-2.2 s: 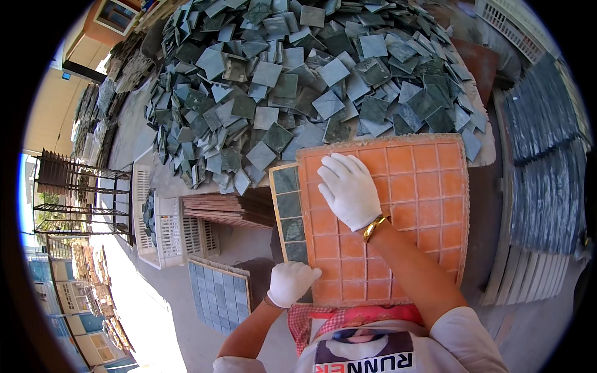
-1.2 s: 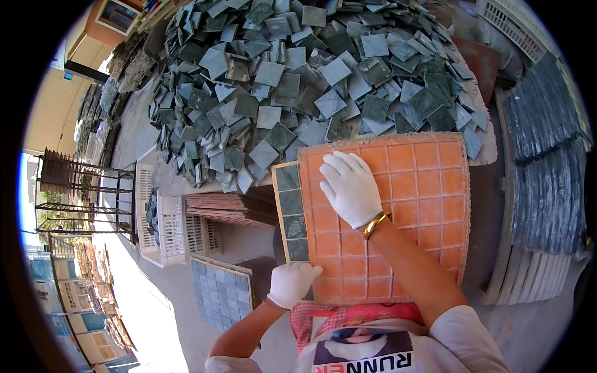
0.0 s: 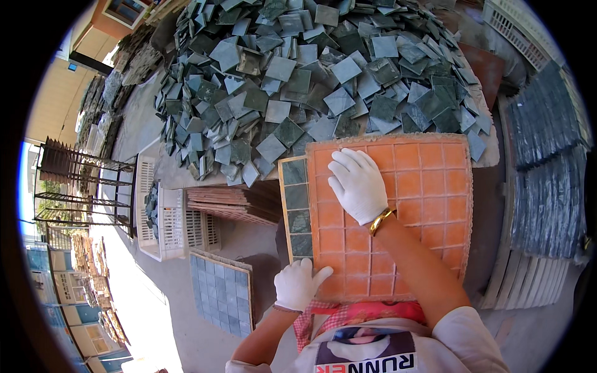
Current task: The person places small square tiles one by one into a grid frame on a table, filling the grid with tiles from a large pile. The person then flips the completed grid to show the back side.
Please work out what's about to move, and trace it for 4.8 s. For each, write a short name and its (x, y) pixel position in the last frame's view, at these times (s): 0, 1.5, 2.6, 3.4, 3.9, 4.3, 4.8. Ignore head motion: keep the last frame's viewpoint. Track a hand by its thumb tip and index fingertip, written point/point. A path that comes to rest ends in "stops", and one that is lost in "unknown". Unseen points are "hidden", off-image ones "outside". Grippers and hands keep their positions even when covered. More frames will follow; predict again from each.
left hand: (325, 268)/(307, 274) (286, 322)/(280, 320) (291, 313)/(281, 319) (322, 282)/(308, 284) (320, 283)/(314, 285) (298, 323)/(295, 316) (318, 226)/(307, 207)
right hand: (333, 178)/(334, 166) (335, 176)/(337, 167) (334, 178)/(336, 169) (335, 178)/(338, 168) (335, 176)/(336, 167) (337, 174)/(338, 165) (390, 162)/(388, 146)

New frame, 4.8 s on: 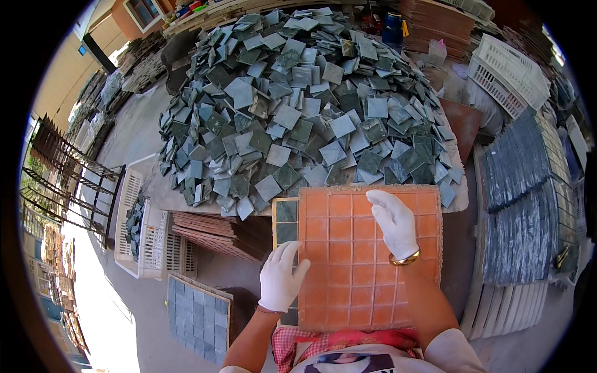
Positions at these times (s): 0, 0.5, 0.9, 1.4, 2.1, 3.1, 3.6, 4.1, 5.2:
orange square grid tray: (369, 259) (371, 260) (369, 258) (370, 259) (369, 260) (366, 258) (367, 259) (360, 241) (347, 248)
left hand: (305, 261)/(297, 243) (307, 192)/(292, 199) (306, 193)/(294, 199) (303, 192)/(291, 201) (296, 191)/(281, 204) (330, 222)/(326, 223) (292, 266)/(289, 260) (266, 254)/(275, 238) (251, 295)/(293, 291)
right hand: (373, 208)/(372, 195) (438, 255)/(441, 243) (425, 251)/(436, 233) (426, 250)/(437, 232) (426, 249)/(436, 231) (420, 249)/(430, 231) (435, 242)/(430, 242) (451, 203)/(428, 215) (426, 237)/(413, 222)

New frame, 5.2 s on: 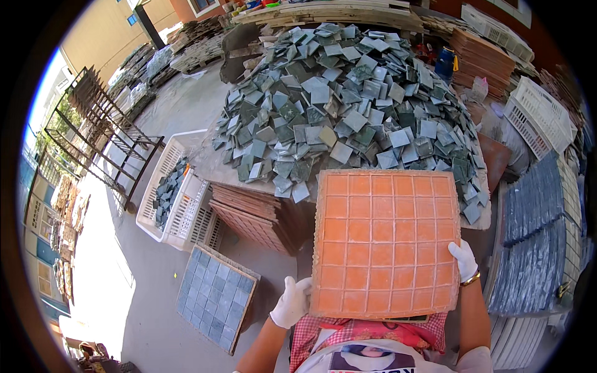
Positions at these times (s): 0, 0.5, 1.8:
left hand: (288, 274)/(325, 279) (321, 283)/(332, 273) (320, 273)/(341, 264)
right hand: (452, 245)/(441, 232) (404, 274)/(417, 255) (365, 355)/(364, 352)

